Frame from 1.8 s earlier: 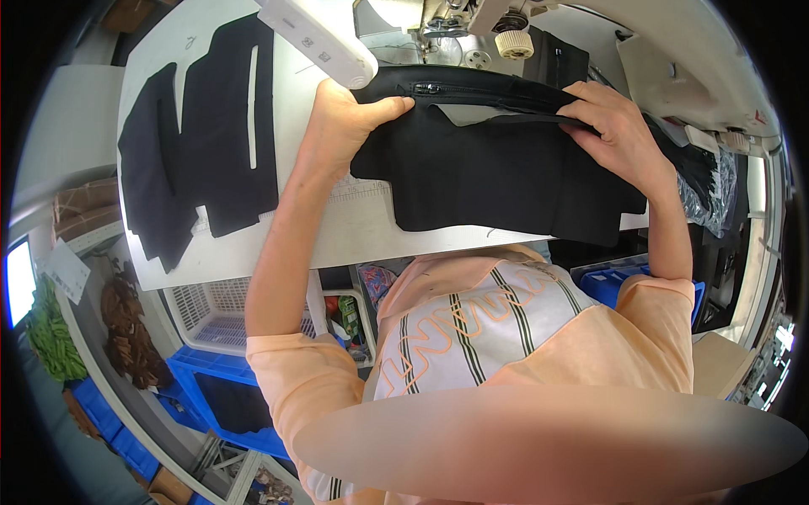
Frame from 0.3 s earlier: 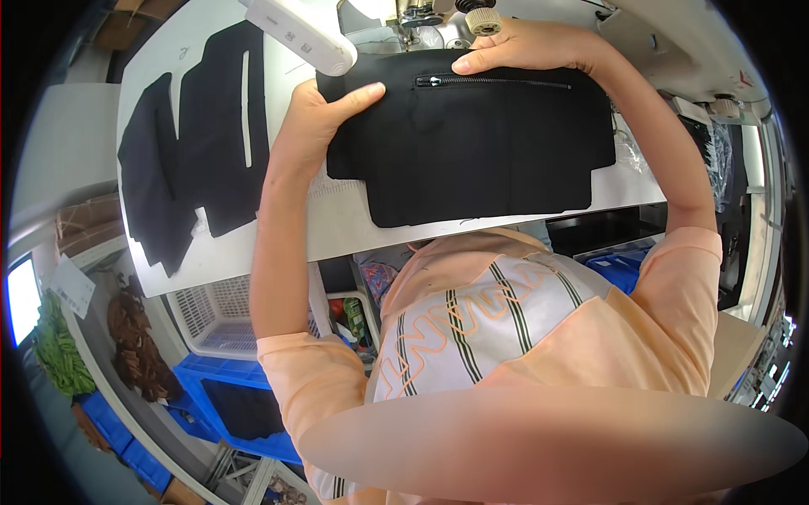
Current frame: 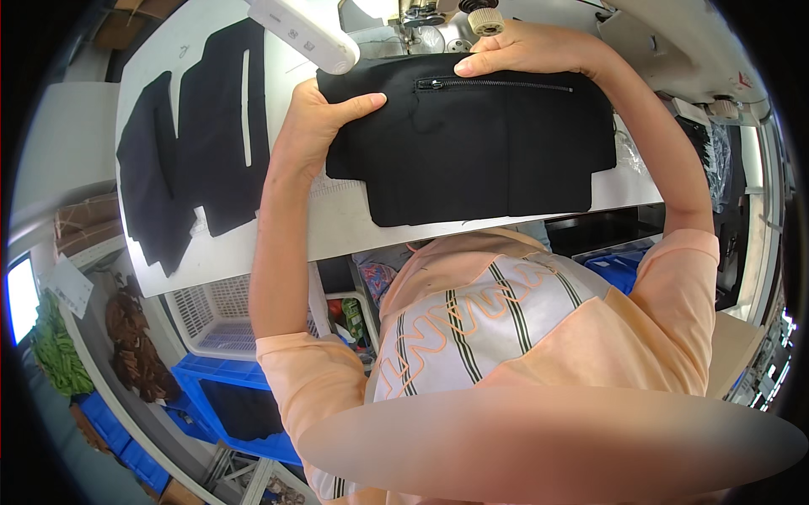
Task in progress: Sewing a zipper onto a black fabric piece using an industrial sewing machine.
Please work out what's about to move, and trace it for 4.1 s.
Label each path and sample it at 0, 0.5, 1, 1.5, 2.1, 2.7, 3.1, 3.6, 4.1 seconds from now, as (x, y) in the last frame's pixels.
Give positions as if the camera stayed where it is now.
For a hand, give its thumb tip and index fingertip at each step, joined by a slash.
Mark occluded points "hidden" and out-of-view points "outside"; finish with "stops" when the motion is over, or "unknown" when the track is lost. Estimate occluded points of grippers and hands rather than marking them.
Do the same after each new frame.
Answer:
stack of black zippered fabric panels: (470, 139) (470, 147) (470, 148) (470, 149) (471, 151) (470, 150) (471, 151) (464, 153) (487, 132)
left hand: (385, 101)/(376, 80) (351, 61)/(369, 76) (373, 87)/(376, 82) (386, 104)/(379, 85) (375, 93)/(377, 86) (375, 93)/(376, 83) (375, 89)/(377, 82) (361, 66)/(372, 77) (338, 108)/(327, 96)
right hand: (456, 75)/(507, 76) (530, 101)/(497, 103) (528, 102)/(496, 94) (523, 103)/(494, 93) (523, 104)/(496, 95) (521, 105)/(488, 100) (518, 106)/(489, 100) (497, 112)/(493, 95) (511, 68)/(507, 58)

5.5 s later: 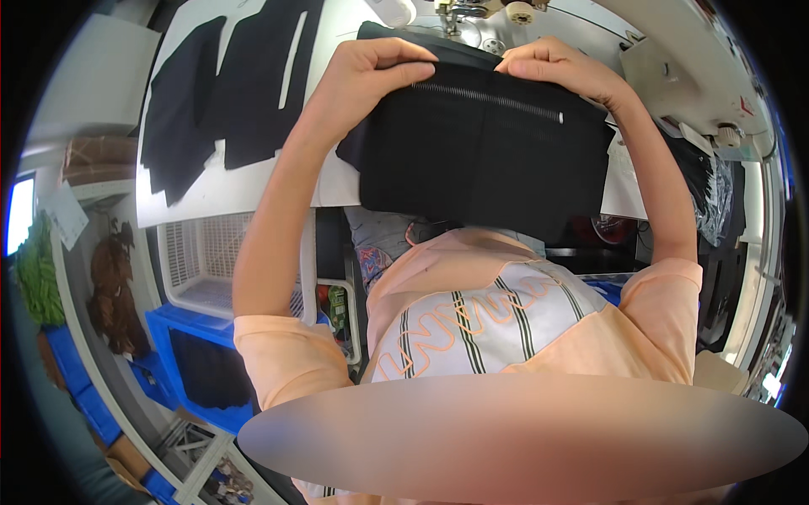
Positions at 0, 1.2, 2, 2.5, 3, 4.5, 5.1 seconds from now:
stack of black zippered fabric panels: (478, 141) (482, 110) (486, 113) (492, 124) (487, 156) (481, 152) (474, 145)
left hand: (423, 75)/(427, 68) (410, 69)/(409, 51) (401, 47)/(402, 52) (388, 42)/(382, 31) (398, 75)/(398, 77) (403, 90)/(407, 97) (370, 81)/(376, 82)
right hand: (507, 67)/(506, 81) (515, 66)/(556, 66) (519, 73)/(544, 76) (529, 82)/(551, 83) (524, 104)/(538, 104) (497, 95)/(496, 87) (530, 89)/(539, 94)

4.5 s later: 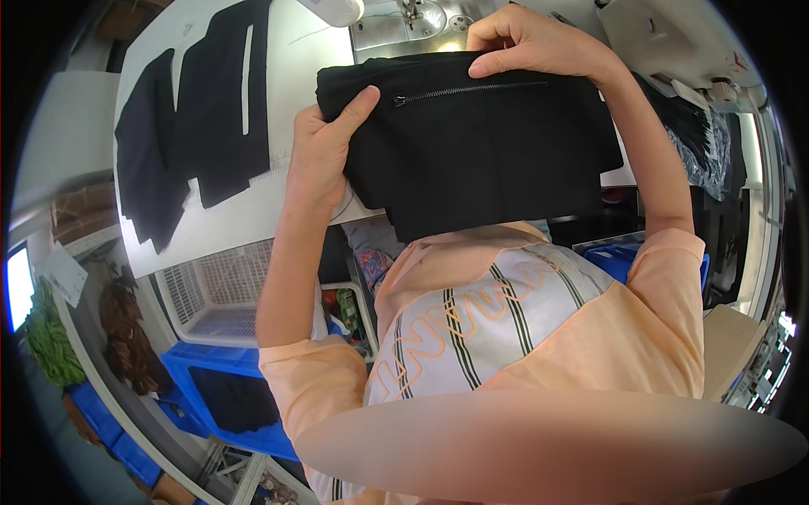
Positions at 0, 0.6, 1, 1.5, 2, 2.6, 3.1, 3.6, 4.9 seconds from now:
stack of black zippered fabric panels: (468, 144) (463, 141) (464, 135) (466, 143) (450, 161) (419, 371) (263, 398) (218, 390) (218, 390)
black zipper on lining strip: (511, 13) (511, 13) (511, 13) (511, 13) (511, 13) (511, 13) (511, 13) (500, 83) (472, 138)
left hand: (372, 88)/(378, 94) (334, 84)/(341, 84) (310, 91)/(316, 88) (306, 106)/(306, 97) (298, 122)/(297, 110) (400, 294)/(383, 255) (306, 412)/(290, 411) (249, 354)/(234, 338) (427, 121)/(427, 91)
right hand: (475, 75)/(473, 65) (510, 64)/(520, 67) (534, 60)/(527, 59) (535, 65)/(520, 56) (529, 68)/(517, 61) (489, 216)/(439, 195) (493, 160)/(473, 141) (528, 74)/(525, 49) (460, 91)/(453, 76)

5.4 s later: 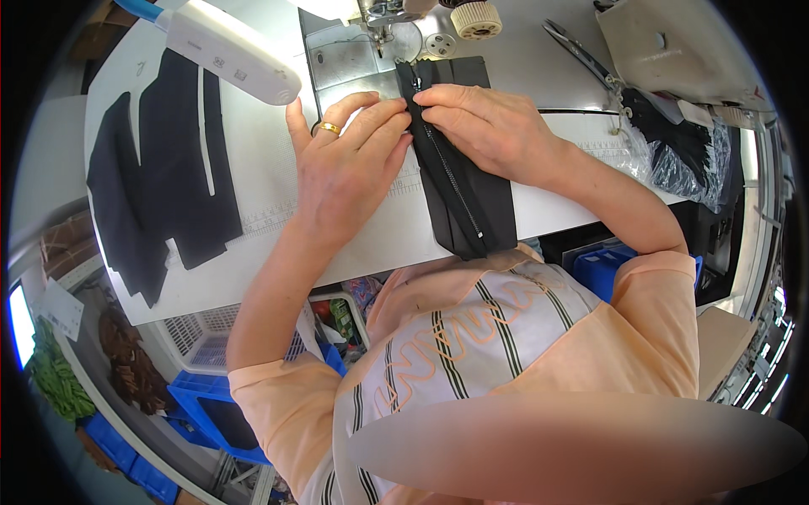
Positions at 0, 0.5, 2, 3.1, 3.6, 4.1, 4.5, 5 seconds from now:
black zipper on lining strip: (459, 162) (458, 160) (457, 135) (458, 132) (457, 134) (456, 132) (463, 129) (469, 135)
left hand: (400, 138)/(402, 120) (388, 127)/(403, 102) (399, 116)/(401, 91) (402, 112)/(402, 86) unknown
right hand: (441, 128)/(432, 113) (442, 128)/(432, 112) (489, 241)/(479, 227) (492, 235)/(477, 228) (492, 235)/(479, 230) (492, 235)/(474, 228) (480, 244)/(476, 238) (476, 250)/(473, 244)

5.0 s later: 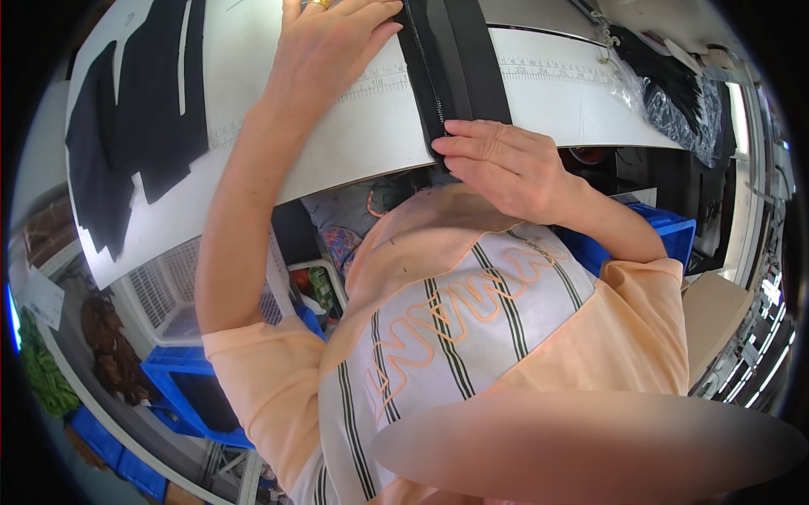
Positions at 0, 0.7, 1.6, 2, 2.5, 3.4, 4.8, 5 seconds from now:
black zipper on lining strip: (455, 69) (450, 88) (451, 82) (450, 82) (451, 78) (507, 82) stops
black fabric panel with slot: (162, 92) (162, 92) (162, 92) (162, 92) (162, 92) (247, 123) (320, 135) (343, 108)
left hand: (390, 31)/(392, 9) (408, 88)/(393, 17) (411, 89)/(389, 20) (410, 90)/(397, 17) (212, 163)/(180, 145) (311, 219)/(308, 181) (347, 238)/(354, 203) (380, 205)/(387, 172)
right hand: (465, 169)/(462, 158) (421, 27)/(408, 0) (430, 42)/(422, 13) (431, 66)/(421, 25) (437, 58)/(424, 21) (499, 59)/(495, 25) (494, 59)/(492, 25) unknown

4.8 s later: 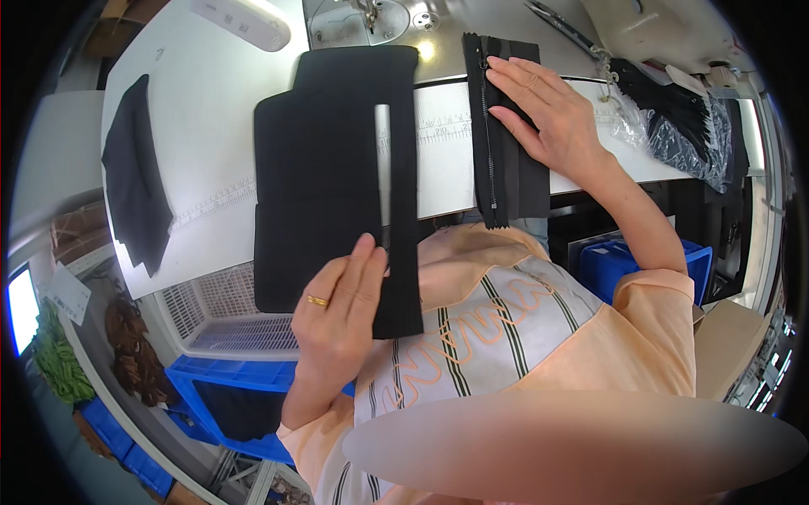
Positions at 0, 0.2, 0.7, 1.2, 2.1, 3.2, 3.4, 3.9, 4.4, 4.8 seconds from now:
black zipper on lining strip: (508, 131) (508, 132) (508, 133) (507, 133) (465, 131) (470, 141) stops
black fabric panel with slot: (338, 189) (357, 165) (361, 133) (362, 129) (363, 129) (361, 154) (362, 154) (362, 153) (361, 153) (361, 141)
left hand: (362, 278)/(368, 248) (392, 249)/(397, 222) (400, 200)/(404, 173) (402, 225)/(407, 174) (394, 243)/(409, 197) (417, 249)/(416, 217) (418, 247)/(413, 217) (419, 248)/(414, 217) (415, 260)/(417, 211) (410, 195)/(406, 158)

